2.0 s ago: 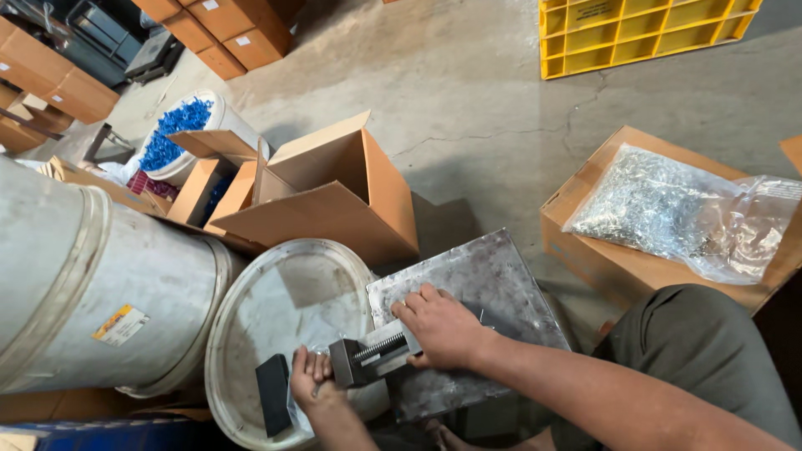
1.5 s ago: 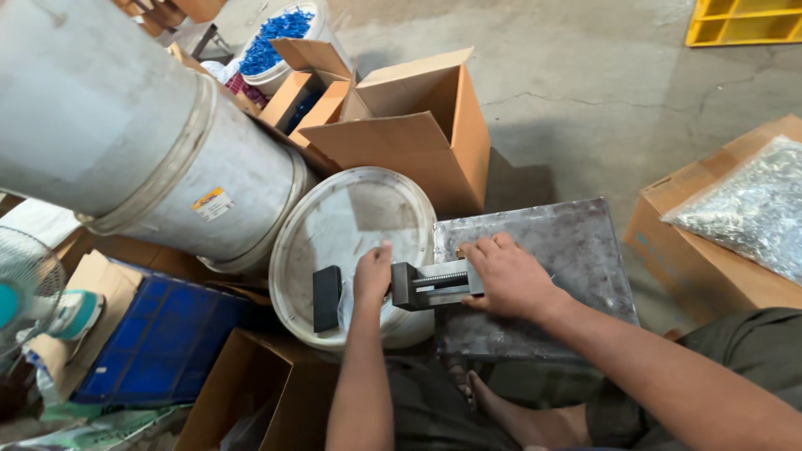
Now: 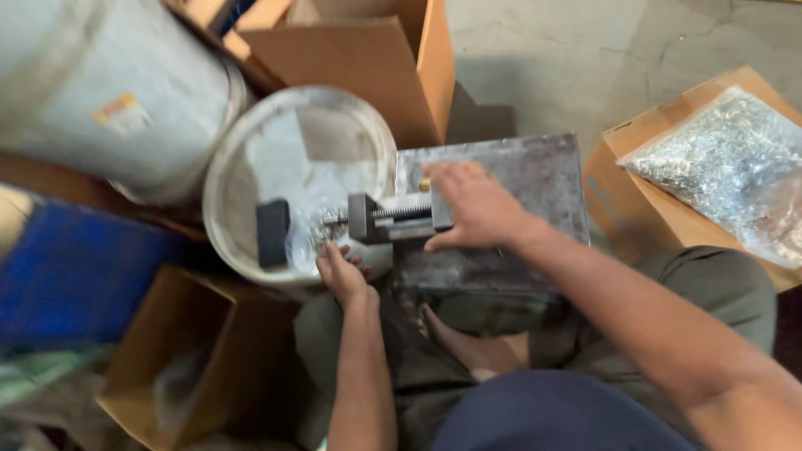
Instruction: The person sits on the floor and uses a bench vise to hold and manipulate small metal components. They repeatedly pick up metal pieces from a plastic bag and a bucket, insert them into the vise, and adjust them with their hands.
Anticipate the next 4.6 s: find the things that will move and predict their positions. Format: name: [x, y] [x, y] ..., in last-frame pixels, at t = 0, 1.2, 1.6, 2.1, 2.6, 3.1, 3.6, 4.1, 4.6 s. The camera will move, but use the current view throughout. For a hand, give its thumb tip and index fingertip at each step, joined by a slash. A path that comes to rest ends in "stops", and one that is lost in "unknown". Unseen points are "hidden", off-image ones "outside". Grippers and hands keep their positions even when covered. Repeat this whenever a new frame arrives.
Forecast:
handful of small metal pins: hidden [462, 229] [463, 226] [469, 233] [425, 260] [307, 220] hidden hidden hidden
left hand: [328, 247]/[336, 244] [445, 215]/[468, 205] [445, 212]/[468, 205] [462, 211]/[477, 208] [417, 239]/[426, 238] [296, 205]/[302, 205] [299, 215]/[309, 216] [303, 226]/[306, 225] [278, 229]/[278, 231]
right hand: [430, 248]/[428, 167] [446, 235]/[430, 181] [463, 249]/[446, 196] [531, 215]/[534, 185] [523, 226]/[521, 205] [523, 230]/[523, 215] [528, 241]/[529, 225] [512, 255]/[512, 236] [531, 226]/[525, 222]

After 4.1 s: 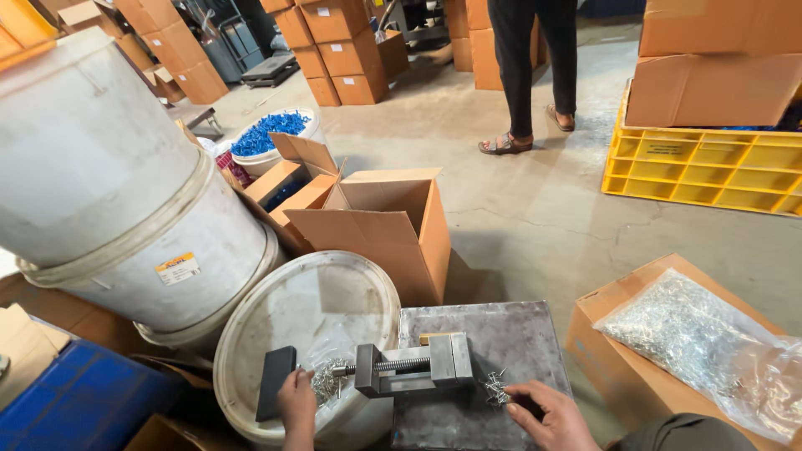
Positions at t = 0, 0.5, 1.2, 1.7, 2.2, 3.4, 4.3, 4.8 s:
small metal pin: hidden hidden hidden hidden hidden hidden [459, 372] [423, 322]
left hand: [303, 364]/[306, 363] [281, 366]/[281, 369] [298, 327]/[305, 335] [312, 321]/[313, 328] [309, 324]/[308, 327] [470, 415]/[477, 405] [453, 377]/[461, 388] [455, 374]/[462, 378]
right hand: [510, 408]/[507, 387] [524, 378]/[519, 373] [475, 367]/[471, 353] [479, 358]/[480, 349] [492, 343]/[493, 336] [506, 397]/[501, 387] [467, 376]/[464, 368] [431, 322]/[429, 314]

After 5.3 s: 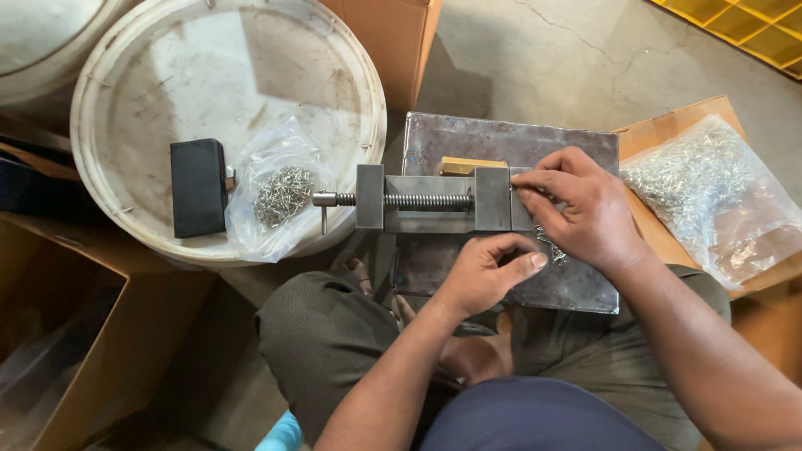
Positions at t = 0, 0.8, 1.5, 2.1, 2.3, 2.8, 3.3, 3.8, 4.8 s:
small metal pin: hidden hidden [562, 210] [557, 230] [555, 237] [528, 173] [525, 183] hidden hidden
left hand: [541, 261]/[541, 262] [527, 264]/[527, 270] [512, 246]/[516, 262] [538, 248]/[538, 267] [543, 241]/[541, 264] [553, 251]/[550, 259] [547, 250]/[549, 255] [530, 253]/[535, 250] [528, 257]/[532, 255]
right hand: [525, 195]/[522, 180] [545, 201]/[553, 194] [577, 215]/[587, 211] [562, 254]/[563, 238] [566, 237]/[569, 228] [537, 174]/[543, 164] [561, 177]/[559, 164] [566, 237]/[573, 225] [572, 225]/[574, 216]

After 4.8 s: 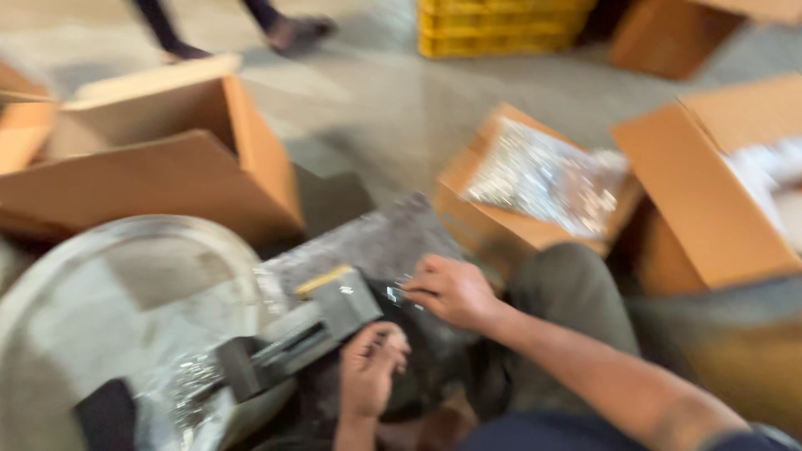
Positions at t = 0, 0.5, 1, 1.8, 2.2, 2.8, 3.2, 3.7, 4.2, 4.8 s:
small metal pin: hidden hidden [388, 321] [324, 284] [321, 284] hidden hidden hidden hidden hidden
small metal pin: hidden hidden hidden hidden hidden hidden hidden hidden [407, 293] [391, 319]
left hand: [397, 340]/[401, 335] [396, 328]/[410, 315] [385, 327]/[397, 337] [392, 333]/[395, 329] [392, 333]/[396, 328] [389, 332]/[395, 323] [378, 329]/[385, 323] [379, 330]/[385, 323] [380, 331]/[384, 324] [378, 327]/[392, 332]
right hand: [410, 299]/[409, 289] [408, 320]/[397, 312] [397, 322]/[393, 314] [332, 281]/[330, 274] [331, 281]/[328, 275] [332, 282]/[326, 275] [394, 291]/[392, 275] [400, 290]/[401, 285] [416, 297]/[416, 289] [403, 314]/[400, 315]

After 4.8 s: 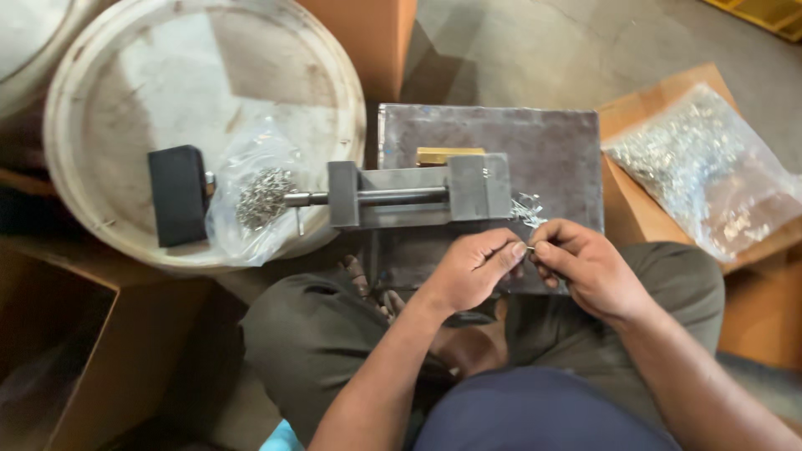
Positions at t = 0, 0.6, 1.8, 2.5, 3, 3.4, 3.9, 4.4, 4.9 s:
small metal pin: [529, 248] [498, 176] hidden hidden hidden hidden hidden hidden hidden
small metal pin: hidden hidden hidden [540, 223] [537, 240] hidden hidden hidden [519, 240]
left hand: [521, 249]/[526, 260] [524, 254]/[522, 260] [515, 252]/[514, 254] [519, 252]/[517, 251] [521, 255]/[521, 245] [523, 256]/[529, 249] [518, 252]/[520, 254] [524, 259]/[527, 257] [509, 242]/[513, 253]
right hand: [542, 249]/[535, 249] [516, 176]/[520, 167] [548, 189]/[548, 180] [550, 225]/[555, 219] [550, 240]/[554, 236] [533, 242]/[534, 237] [529, 255]/[526, 240] [533, 260]/[527, 241] [527, 244]/[526, 235]

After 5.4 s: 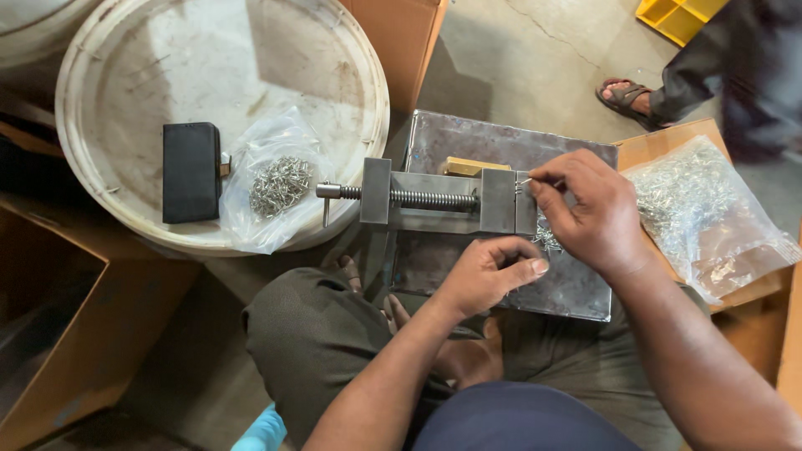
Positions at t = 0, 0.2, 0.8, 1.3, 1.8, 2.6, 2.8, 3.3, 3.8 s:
small metal pin: hidden hidden hidden hidden [548, 235] [542, 250] [539, 248] [539, 252] [548, 193]
left hand: [541, 267]/[541, 272] [543, 269]/[543, 271] [530, 261]/[533, 262] [529, 259]/[531, 262] [534, 265]/[533, 266] [544, 258]/[542, 255] [538, 253]/[538, 255] [533, 253]/[534, 264] [546, 262]/[545, 265]
right hand: [536, 184]/[537, 175] [533, 185]/[533, 175] [573, 214]/[572, 205] [551, 244]/[557, 231] [556, 242]/[560, 233] [550, 262]/[552, 249] [549, 259]/[552, 247] [549, 265]/[552, 249] [557, 202]/[562, 195]

